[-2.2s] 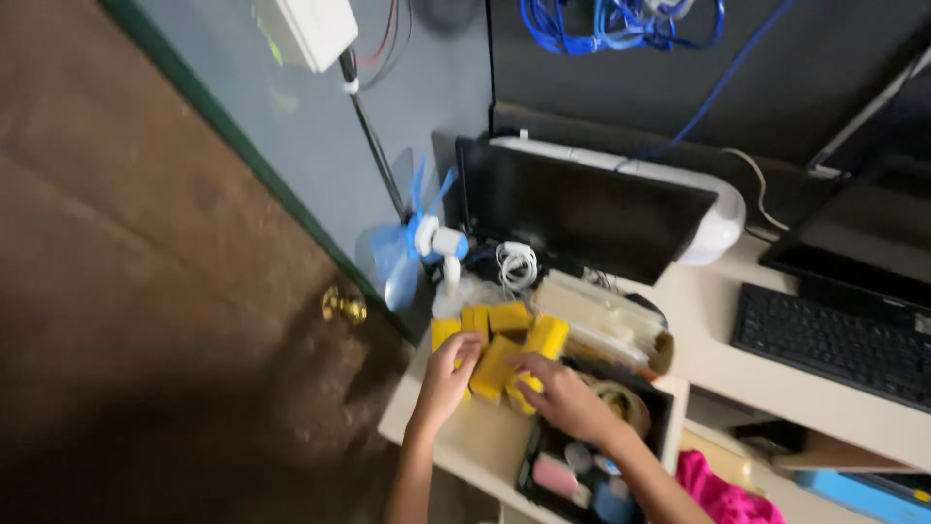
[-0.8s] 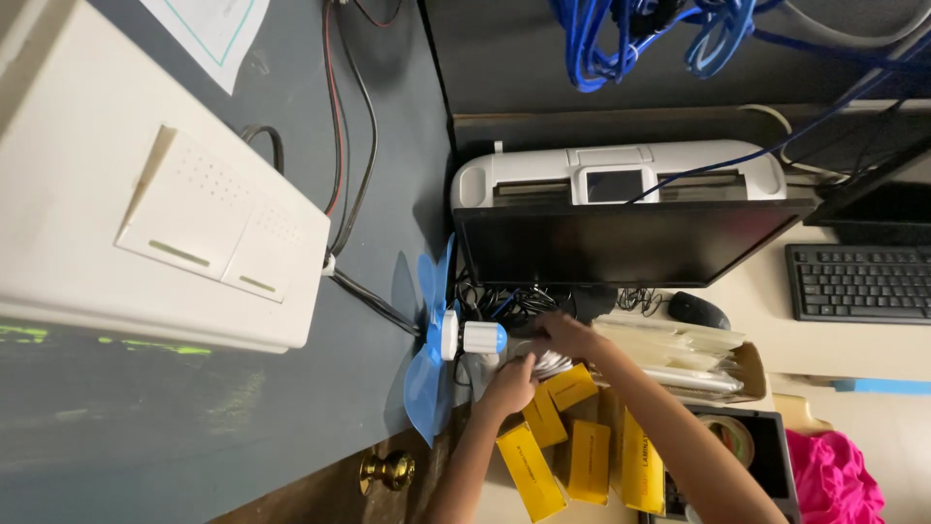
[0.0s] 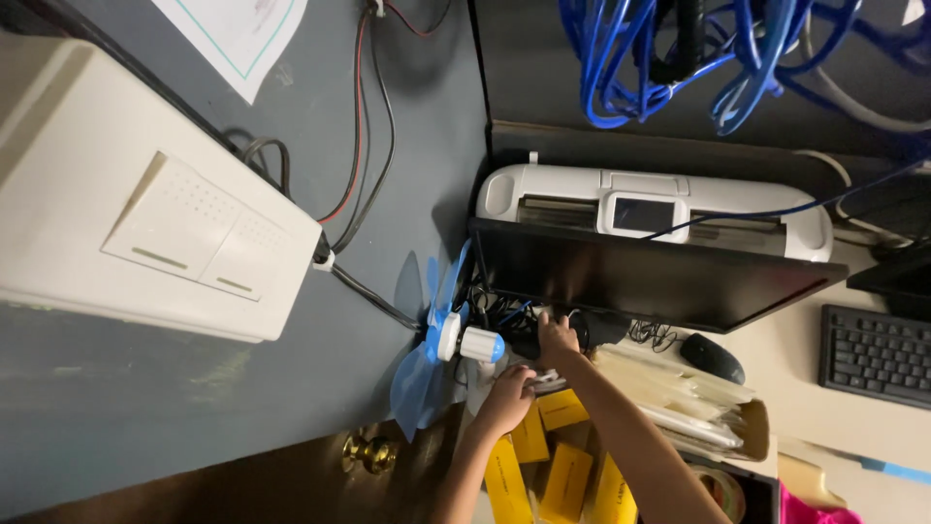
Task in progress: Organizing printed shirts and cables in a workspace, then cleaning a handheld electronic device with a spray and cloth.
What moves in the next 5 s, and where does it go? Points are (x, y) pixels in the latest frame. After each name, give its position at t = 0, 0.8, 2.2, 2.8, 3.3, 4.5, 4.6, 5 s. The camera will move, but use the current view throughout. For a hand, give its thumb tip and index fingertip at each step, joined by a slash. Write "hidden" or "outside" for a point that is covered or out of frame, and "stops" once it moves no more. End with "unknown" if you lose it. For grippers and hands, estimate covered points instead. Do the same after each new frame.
bundle of black cables with power adapter: (553, 320) (550, 371) (517, 427) (541, 427) (548, 416) (539, 420) (544, 415) (545, 403)
coiled white cable: (545, 377) hidden (526, 330) stops
left hand: (529, 388)/(533, 375) (535, 378)/(510, 346) (504, 391)/(530, 383) (515, 390)/(534, 394) (525, 382)/(542, 388) (541, 403)/(545, 395) (540, 401)/(544, 395) (538, 394)/(534, 388)
right hand: (540, 363)/(545, 316) (576, 400)/(563, 348) (514, 409)/(507, 377) (511, 341)/(501, 323) (499, 332)/(495, 323) (575, 421)/(524, 372) (580, 400)/(521, 357) (504, 320)/(500, 307)

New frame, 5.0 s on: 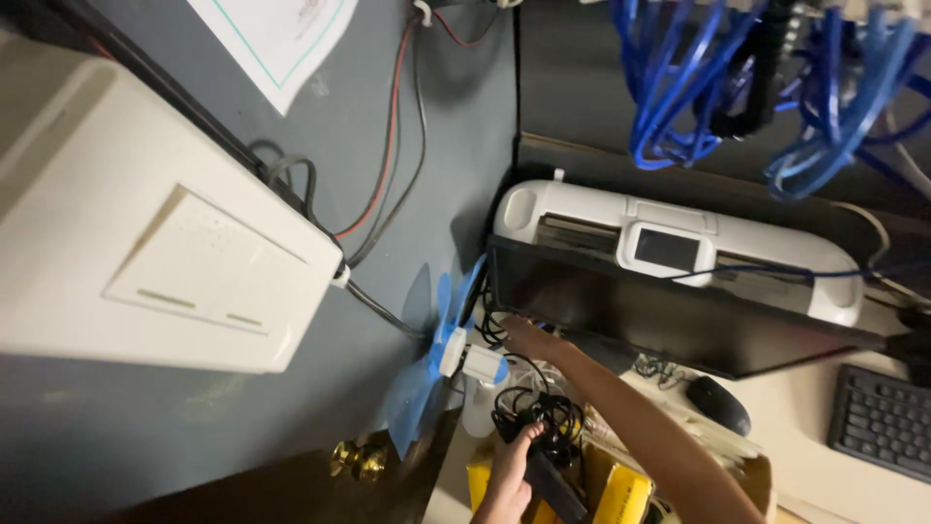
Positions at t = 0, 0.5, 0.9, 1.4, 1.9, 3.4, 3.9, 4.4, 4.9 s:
bundle of black cables with power adapter: (541, 440) (541, 427) (531, 431) (518, 431) (520, 434) (533, 429) (541, 431) (525, 441) (520, 434)
left hand: (534, 427)/(530, 419) (538, 421)/(529, 412) (526, 423)/(529, 420) (513, 421)/(516, 417) (506, 417)/(511, 405) (520, 421)/(511, 410) (530, 418)/(520, 404) (530, 414)/(525, 404) (516, 409)/(518, 405)
right hand: (502, 341)/(499, 327) (498, 354)/(500, 334) (515, 348)/(511, 325) (556, 359)/(564, 338) (538, 473)/(531, 435) (538, 345)/(542, 337) (554, 387)/(557, 365) (541, 443)/(533, 401) (544, 440)/(527, 390)

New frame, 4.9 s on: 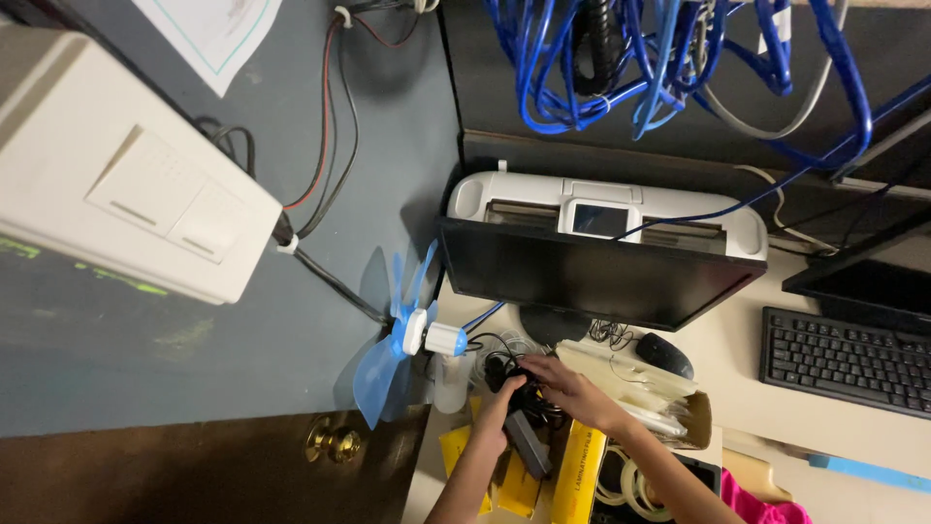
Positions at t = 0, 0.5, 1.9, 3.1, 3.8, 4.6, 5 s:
bundle of black cables with power adapter: (524, 400) (544, 396) (539, 393) (546, 404) (543, 392) (530, 369) (555, 346)
black wired mouse: (663, 355) (663, 355) (663, 355) (666, 367) (677, 364) (615, 391) (700, 466)
left hand: (518, 379)/(521, 377) (536, 369)/(529, 360) (522, 372)/(525, 373) (531, 384)/(531, 388) (531, 381)/(520, 368) (520, 374)/(508, 345) (551, 359)/(535, 314)
right hand: (546, 400)/(527, 355) (485, 325)/(475, 318) (561, 326)/(559, 318) (630, 359)/(622, 351) (623, 367)/(615, 352) (549, 412)/(571, 362) (547, 424)/(609, 345)

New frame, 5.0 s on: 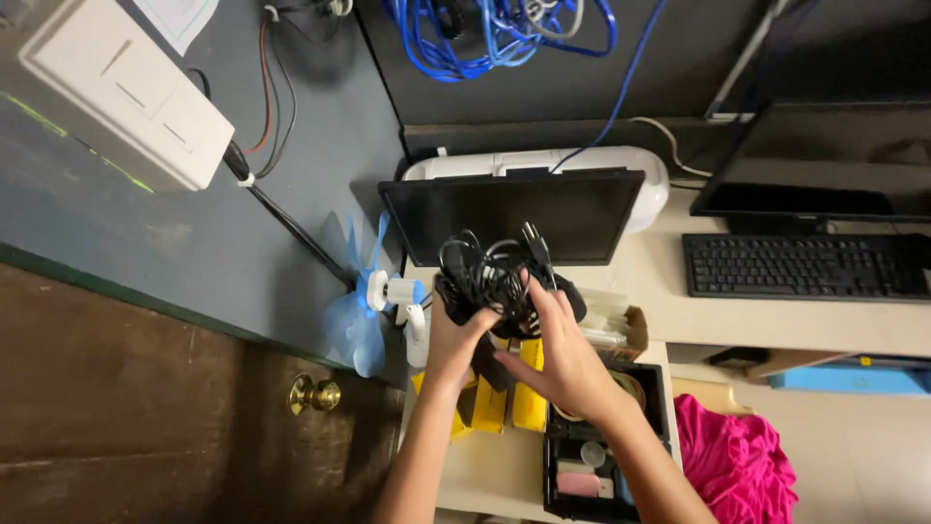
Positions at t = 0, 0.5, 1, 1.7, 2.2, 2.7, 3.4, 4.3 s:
bundle of black cables with power adapter: (495, 291) (501, 304) (523, 429) (545, 452) (517, 408) (503, 368) (511, 351) (504, 357)
black wired mouse: (570, 300) hidden hidden hidden hidden (542, 417) (548, 401) hidden
left hand: (497, 307)/(478, 275) (505, 310)/(478, 270) (533, 442)/(506, 403) (568, 493)/(537, 436) (519, 433)/(506, 381) (502, 390)/(488, 340) (508, 372)/(481, 328) (494, 382)/(482, 343)
right hand: (499, 355)/(528, 271) (522, 348)/(538, 278) (554, 463)/(557, 423) (574, 470)/(577, 447) (546, 393)/(546, 370) (509, 348)/(496, 332) (519, 312)/(510, 303) (509, 314)/(497, 315)

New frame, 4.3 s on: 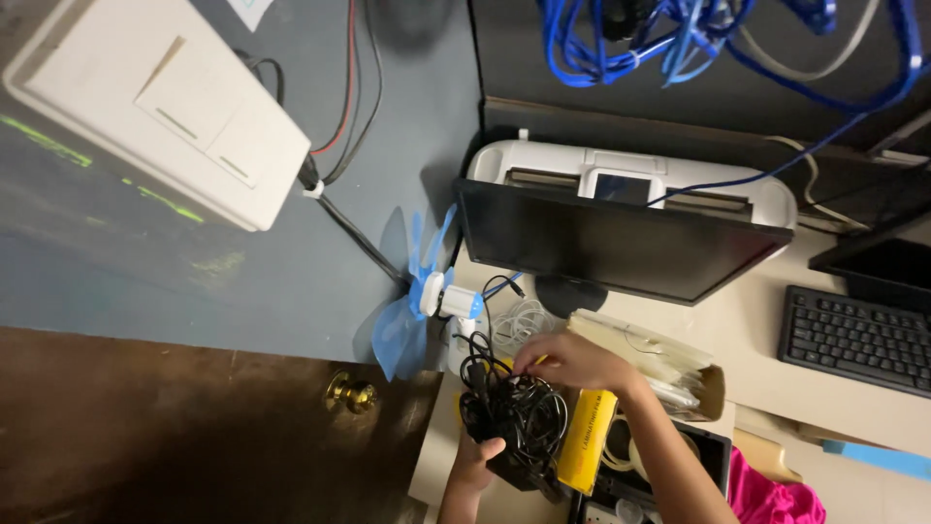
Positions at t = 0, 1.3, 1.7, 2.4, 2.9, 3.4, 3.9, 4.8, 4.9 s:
bundle of black cables with power adapter: (515, 416) (506, 404) (485, 398) (471, 384) (467, 409) outside outside outside outside
left hand: (498, 442)/(493, 383) (485, 431)/(475, 377) (459, 428)/(464, 388) (439, 401)/(451, 372) (425, 423)/(452, 386) outside/(541, 469) outside outside outside
right hand: (532, 371)/(518, 368) (545, 324)/(545, 318) (533, 356)/(525, 347) (527, 405)/(527, 395) (540, 410)/(552, 417) outside outside outside outside

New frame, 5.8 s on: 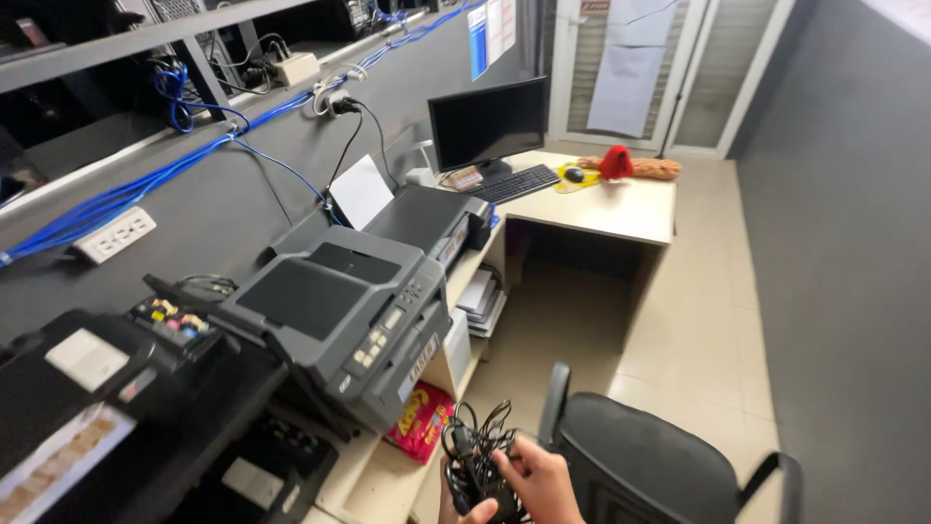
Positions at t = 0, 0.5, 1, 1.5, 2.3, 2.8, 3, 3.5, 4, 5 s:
bundle of black cables with power adapter: (483, 466) (464, 290) (512, 210) (541, 175) (566, 163) (555, 191) (553, 196) (549, 212) (551, 225) (543, 205)
black wired mouse: hidden hidden hidden hidden hidden (575, 201) (573, 209) (568, 224) (572, 212) (573, 216)
left hand: (490, 502)/(465, 444) (463, 308)/(458, 284) (511, 216)/(511, 205) (537, 180)/(539, 178) (563, 169)/(568, 173) (553, 198)/(551, 201) (550, 199)/(548, 200) (531, 218)/(528, 217) (530, 225)/(524, 228) (576, 201)/(573, 199)
right hand: (497, 456)/(517, 464) (478, 288)/(489, 297) (525, 210)/(532, 218) (551, 176)/(558, 183) (569, 168)/(577, 174) (549, 194)/(564, 196) (552, 201)/(563, 204) (566, 216)/(575, 213) (568, 211)/(583, 198) (597, 173)/(599, 168)

